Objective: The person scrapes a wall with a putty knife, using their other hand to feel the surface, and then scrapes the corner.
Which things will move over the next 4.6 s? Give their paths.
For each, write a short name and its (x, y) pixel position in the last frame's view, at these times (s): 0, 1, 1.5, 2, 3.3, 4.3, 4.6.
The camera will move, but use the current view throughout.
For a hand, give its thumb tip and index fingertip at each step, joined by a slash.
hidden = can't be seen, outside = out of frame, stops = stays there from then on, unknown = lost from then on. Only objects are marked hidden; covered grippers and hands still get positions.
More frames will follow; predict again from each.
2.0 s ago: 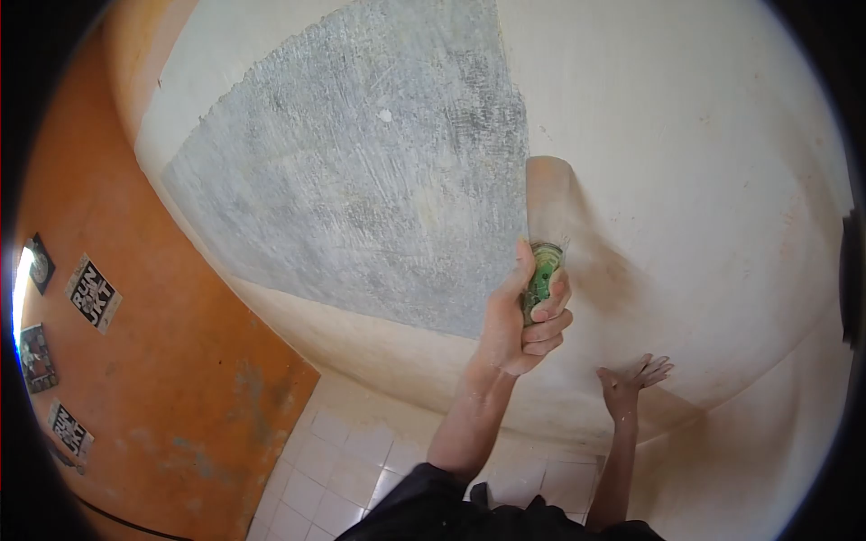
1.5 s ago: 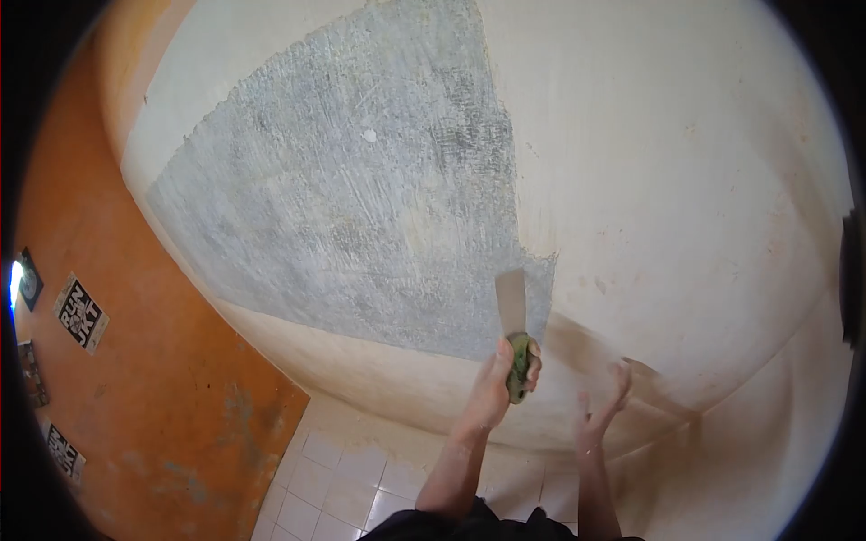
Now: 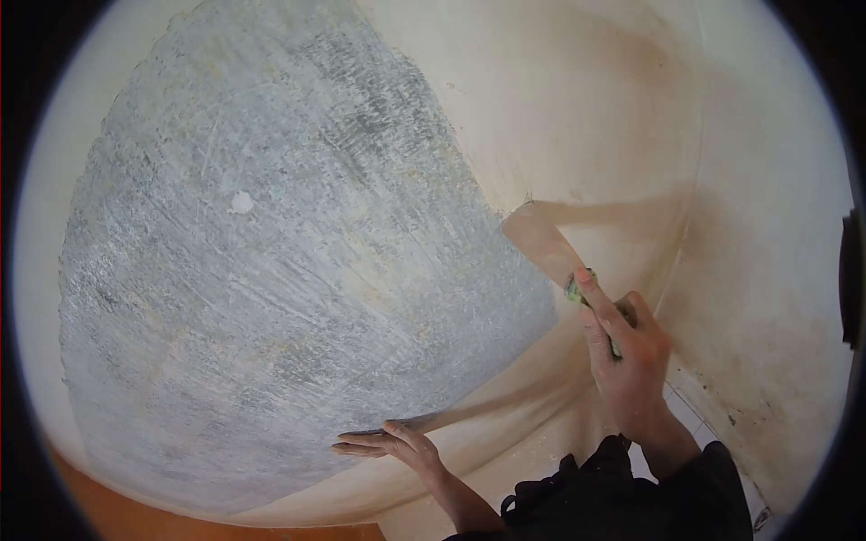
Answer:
putty knife with green handle: (571, 279) (574, 287) (568, 238) (562, 302) (564, 277) (568, 275) (572, 271)
right hand: (590, 320)/(590, 276) (588, 312)/(587, 275) (584, 279)/(588, 230) (574, 327)/(575, 290) (582, 317)/(583, 277) (583, 308)/(581, 271) (590, 306)/(588, 270)

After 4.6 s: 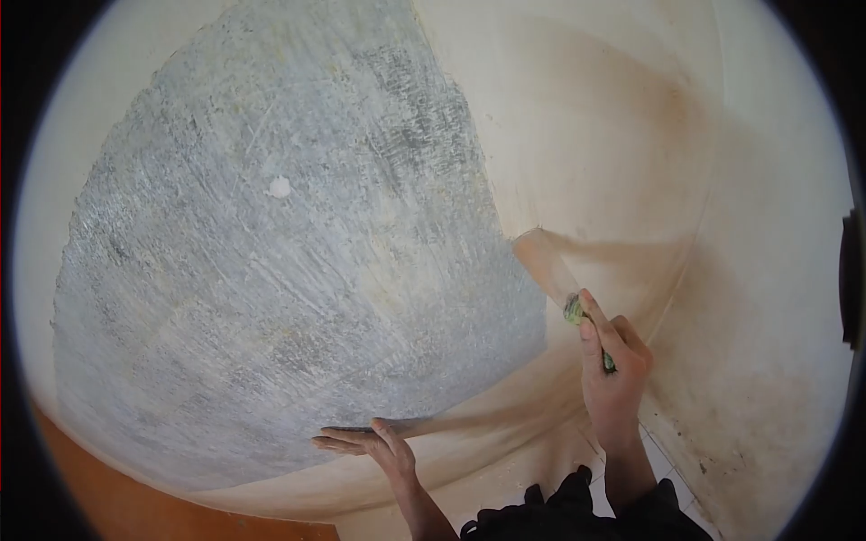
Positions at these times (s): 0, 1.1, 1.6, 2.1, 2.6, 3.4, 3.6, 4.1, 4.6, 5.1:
putty knife with green handle: (570, 302) (563, 313) (548, 324) (560, 309) (559, 313) (564, 318) (567, 296) (568, 310) (566, 298) (564, 304)
right hand: (582, 336)/(584, 302) (575, 348)/(576, 313) (557, 346)/(560, 309) (572, 345)/(576, 305) (568, 337)/(571, 303) (579, 337)/(580, 304) stops

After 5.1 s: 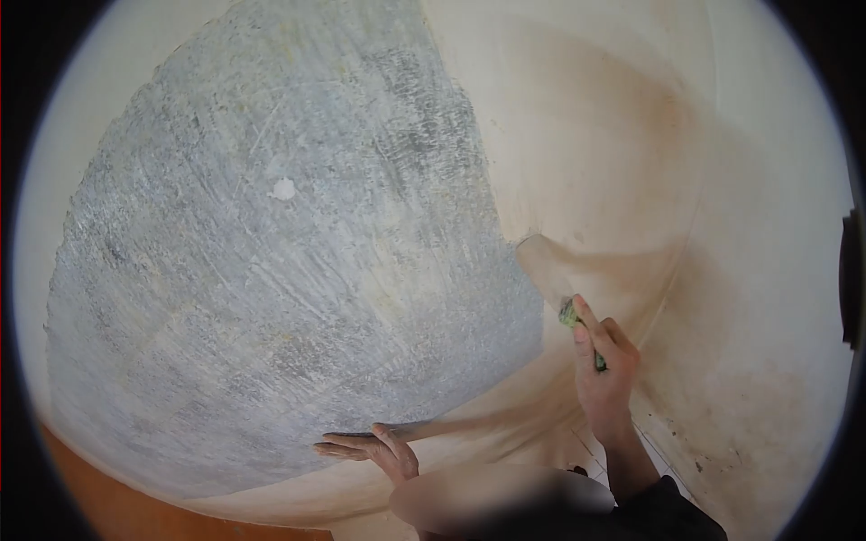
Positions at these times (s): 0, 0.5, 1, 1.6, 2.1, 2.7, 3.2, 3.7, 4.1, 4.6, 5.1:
putty knife with green handle: (566, 306) (569, 286) (565, 311) (567, 308) (563, 265) (553, 319) (566, 305) (557, 311) (568, 304) (555, 326) (559, 308)
right hand: (582, 331)/(583, 300) (581, 319)/(583, 287) (577, 335)/(577, 302) (578, 334)/(578, 302) (579, 296)/(583, 255) (559, 340)/(564, 307) (574, 336)/(577, 298) (567, 343)/(569, 308) (578, 337)/(579, 300) (569, 351)/(566, 318) (568, 336)/(567, 302)

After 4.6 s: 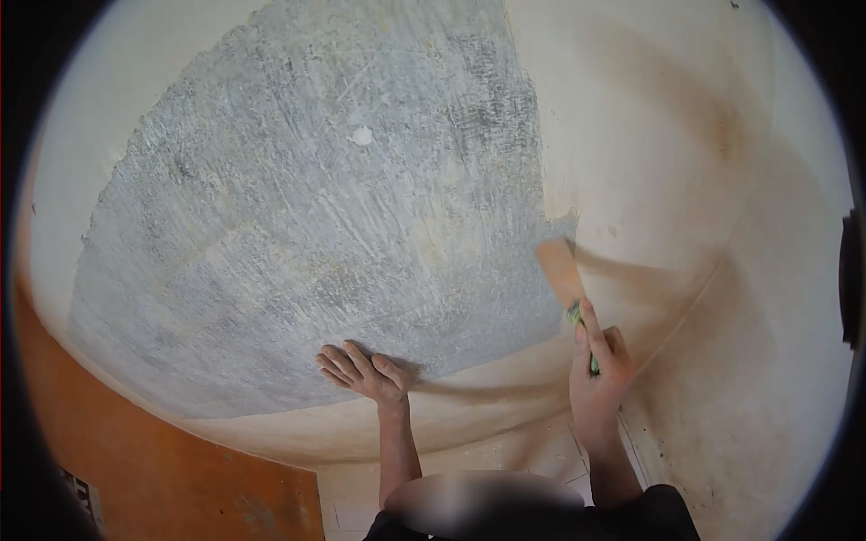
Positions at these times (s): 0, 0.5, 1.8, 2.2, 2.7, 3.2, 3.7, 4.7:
putty knife with green handle: (574, 307) (581, 291) (586, 271) (582, 300) (594, 281) (582, 302) (585, 289) (568, 289)
right hand: (581, 333)/(585, 301) (584, 318)/(589, 287) (590, 305)/(603, 272) (589, 323)/(599, 291) (599, 310)/(609, 279) (587, 326)/(593, 298) (592, 322)/(601, 291) (571, 317)/(583, 282)

